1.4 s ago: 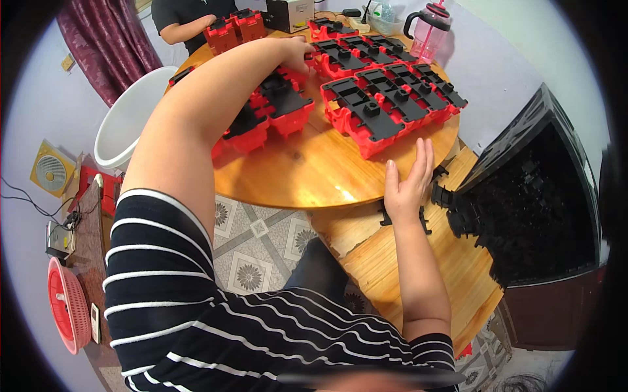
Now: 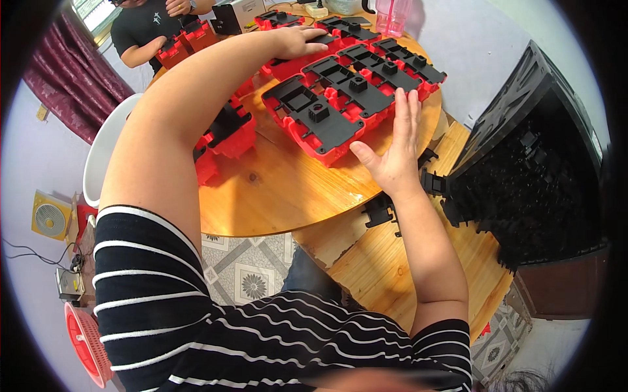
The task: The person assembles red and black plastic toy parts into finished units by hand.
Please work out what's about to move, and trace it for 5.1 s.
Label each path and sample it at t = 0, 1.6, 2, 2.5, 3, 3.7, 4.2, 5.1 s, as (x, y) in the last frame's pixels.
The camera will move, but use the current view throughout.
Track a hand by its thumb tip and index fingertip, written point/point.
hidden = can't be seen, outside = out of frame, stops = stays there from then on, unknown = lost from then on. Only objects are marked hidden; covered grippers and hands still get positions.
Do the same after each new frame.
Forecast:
red plastic toy car body: hidden hidden hidden hidden hidden (463, 338) (459, 344) (483, 331)
assembled red and black toy car: (314, 118) (296, 101) (284, 101) (284, 101) hidden hidden hidden hidden
assembled red and black toy car: (353, 92) (325, 69) (316, 72) (316, 72) hidden hidden hidden hidden
assembled red and black toy car: (388, 74) (388, 74) (388, 74) (366, 75) hidden hidden hidden hidden
assembled red and black toy car: (414, 66) (414, 66) (414, 66) (391, 63) hidden hidden hidden hidden
assembled red and black toy car: (299, 53) (254, 50) (254, 50) (254, 50) hidden hidden hidden hidden
left hand: (326, 49)/(324, 30) (117, 216)/(114, 197) (119, 196)/(130, 178) (126, 180)/(136, 157) (209, 289)/(166, 258) (439, 317)/(460, 301) (443, 326)/(461, 304) (459, 321)/(466, 290)
right hand: (348, 146)/(404, 90) (312, 132)/(335, 74) (453, 63)/(466, 60) (414, 59)/(410, 58) (451, 182)/(468, 160) (425, 344)/(435, 346) (448, 331)/(460, 324) (439, 357)/(452, 356)

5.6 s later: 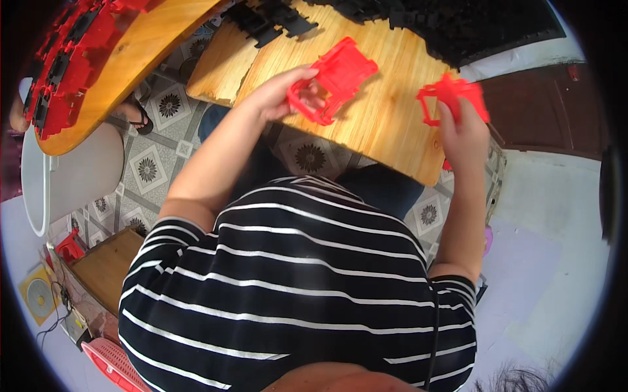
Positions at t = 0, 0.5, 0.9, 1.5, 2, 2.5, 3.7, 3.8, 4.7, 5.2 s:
red plastic toy car body: (454, 100) (417, 97) (413, 100) (400, 85) (400, 85) (400, 85) (397, 114) (396, 114) (392, 117) (397, 122)
red plastic toy car body: (333, 80) (324, 78) (315, 78) (362, 67) (339, 70) (336, 52) (321, 60) stops
black plastic chassis plate: hidden hidden hidden hidden hidden (418, 61) (405, 99) (405, 102) (401, 101) (401, 110)
left hand: (312, 71)/(321, 67) (285, 89)/(296, 65) (311, 114)/(317, 103) (358, 83)/(349, 45) (322, 92)/(315, 71) (344, 115)/(359, 84) (372, 69)/(384, 77) (373, 71)/(384, 82) (370, 77)/(381, 81) (387, 80)/(386, 91)
right hand: (440, 107)/(449, 104) (443, 119)/(449, 80) (418, 129)/(427, 121) (387, 121)/(407, 98) (417, 91)/(427, 78) (434, 76)/(430, 55) (400, 114)/(412, 94) (401, 113)/(410, 95) (403, 105)/(407, 93) (411, 118)/(417, 101)

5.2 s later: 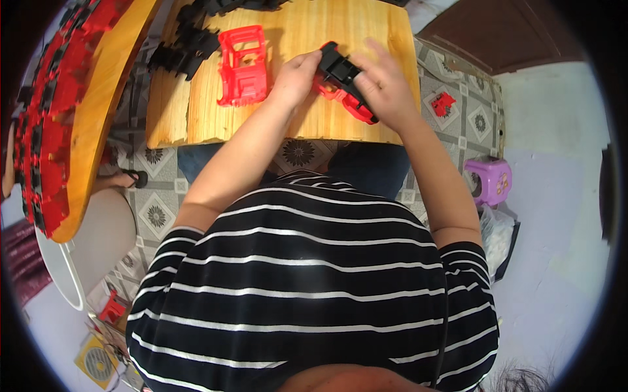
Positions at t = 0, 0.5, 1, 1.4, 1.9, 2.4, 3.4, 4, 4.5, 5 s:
red plastic toy car body: (343, 93) (341, 106) (345, 100) (348, 102) (342, 96) (340, 93) hidden (340, 56) stops
red plastic toy car body: (243, 66) (243, 66) (243, 66) (243, 66) (243, 66) (243, 66) (264, 84) (273, 79) (288, 83) (285, 82)
black plastic chassis plate: (345, 78) (355, 95) (357, 89) (358, 90) (348, 84) (345, 81) hidden (362, 50) stops
black plastic chassis plate: hidden hidden hidden hidden hidden hidden (194, 41) (278, 49) (282, 64) (280, 68)
left hand: (317, 55)/(325, 65) (315, 59)/(319, 70) (303, 62)/(311, 61) (313, 64)/(321, 62) (308, 61)/(314, 59) (319, 65)/(312, 58) (270, 132)/(256, 122) (304, 122)/(288, 106) (238, 57)/(262, 72) (235, 58)/(263, 75)
right hand: (357, 84)/(357, 62) (368, 101)/(360, 85) (393, 93)/(374, 81) (385, 93)/(374, 84) (380, 99)/(404, 68) (362, 108)/(379, 66) (205, 45)/(201, 8) (299, 79)/(273, 43) (317, 85)/(284, 61) (311, 92)/(280, 69)

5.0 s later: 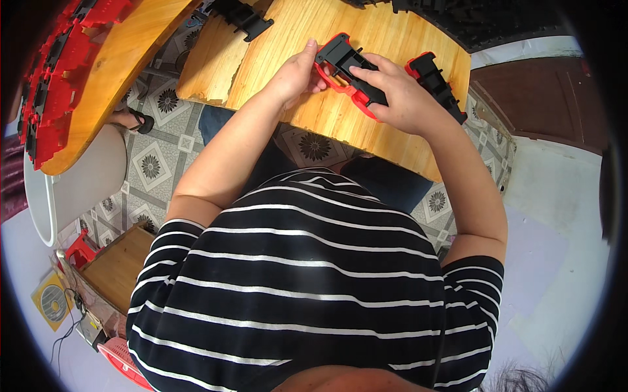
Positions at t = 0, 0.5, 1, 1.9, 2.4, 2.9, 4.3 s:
red plastic toy car body: (430, 86) (430, 86) (430, 86) (402, 79) (369, 69) (181, 4) (98, 19)
red plastic toy car body: (348, 82) (344, 100) (335, 101) (323, 82) (327, 75) (161, 59) (53, 160)
black plastic chassis plate: (438, 87) (438, 87) (438, 87) (399, 70) (372, 64) outside (91, 8)
black plastic chassis plate: (355, 70) (353, 89) (347, 91) (334, 82) (326, 75) (127, 67) (38, 173)
left hand: (311, 40)/(330, 67) (323, 63)/(321, 76) (316, 60)/(321, 68) (313, 100)/(301, 91) (322, 87)/(303, 65) (140, 98)/(120, 75) (46, 178)/(49, 162)
right hand: (375, 104)/(355, 70) (387, 97)/(399, 78) (376, 89)/(367, 85) (411, 81)/(411, 67) (375, 90)/(385, 55) (225, 30)/outside (106, 9)/outside

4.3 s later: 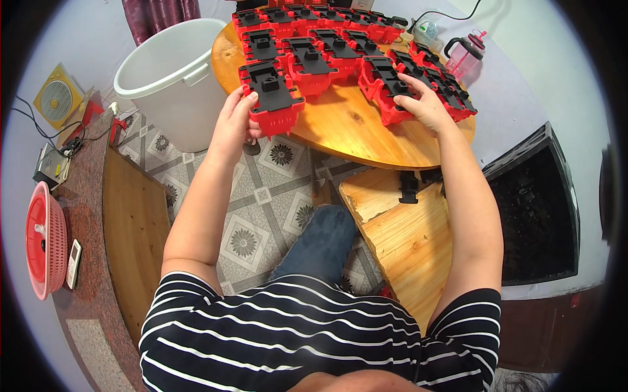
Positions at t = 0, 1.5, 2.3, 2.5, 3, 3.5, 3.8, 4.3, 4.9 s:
red plastic toy car body: (385, 93) (346, 89) (340, 84) stops
red plastic toy car body: (270, 98) (289, 92) (295, 85) stops
black plastic chassis plate: (391, 81) (351, 79) (345, 76) stops
black plastic chassis plate: (268, 86) (290, 82) (299, 78) stops
assembled red and black toy car: (407, 66) (407, 66) (407, 66) (407, 66) (404, 66) (394, 52) (388, 47) stops
assembled red and black toy car: (439, 90) (439, 90) (446, 95) (438, 88) (423, 71) (410, 56) stops
assembled red and black toy car: (426, 55) (426, 55) (426, 55) (426, 55) (426, 55) (426, 55) (418, 44) (422, 51) (427, 55)
left hand: (252, 93)/(255, 87) (279, 92)/(269, 80) (300, 190)/(275, 159) (339, 244)/(339, 217) (338, 246)/(338, 222) (338, 247)/(338, 225) (342, 249)/(342, 227) stops
right hand: (396, 99)/(397, 76) (356, 100)/(360, 73) (442, 103)/(482, 90) (416, 106)/(449, 84) (406, 88)/(420, 70) (393, 69)/(406, 53) (418, 30)/(437, 31) (407, 41)/(420, 46) (423, 53)/(422, 47)

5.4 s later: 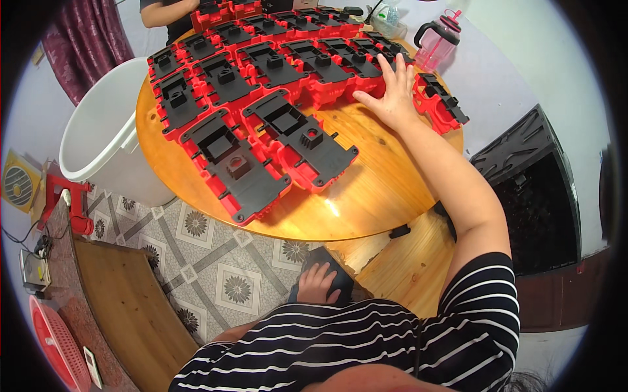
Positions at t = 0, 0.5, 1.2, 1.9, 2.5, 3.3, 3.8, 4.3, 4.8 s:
assembled red and black toy car: (440, 102) (440, 102) (440, 102) (368, 121) (345, 120) hidden hidden hidden hidden
right hand: (353, 98)/(379, 57) (358, 81)/(376, 56) (442, 108)/(465, 87) (370, 149)/(389, 105) (323, 160)/(348, 108) (424, 368)/(427, 370) (434, 344)/(434, 352) (431, 338)/(431, 340) (429, 327)/(426, 332)

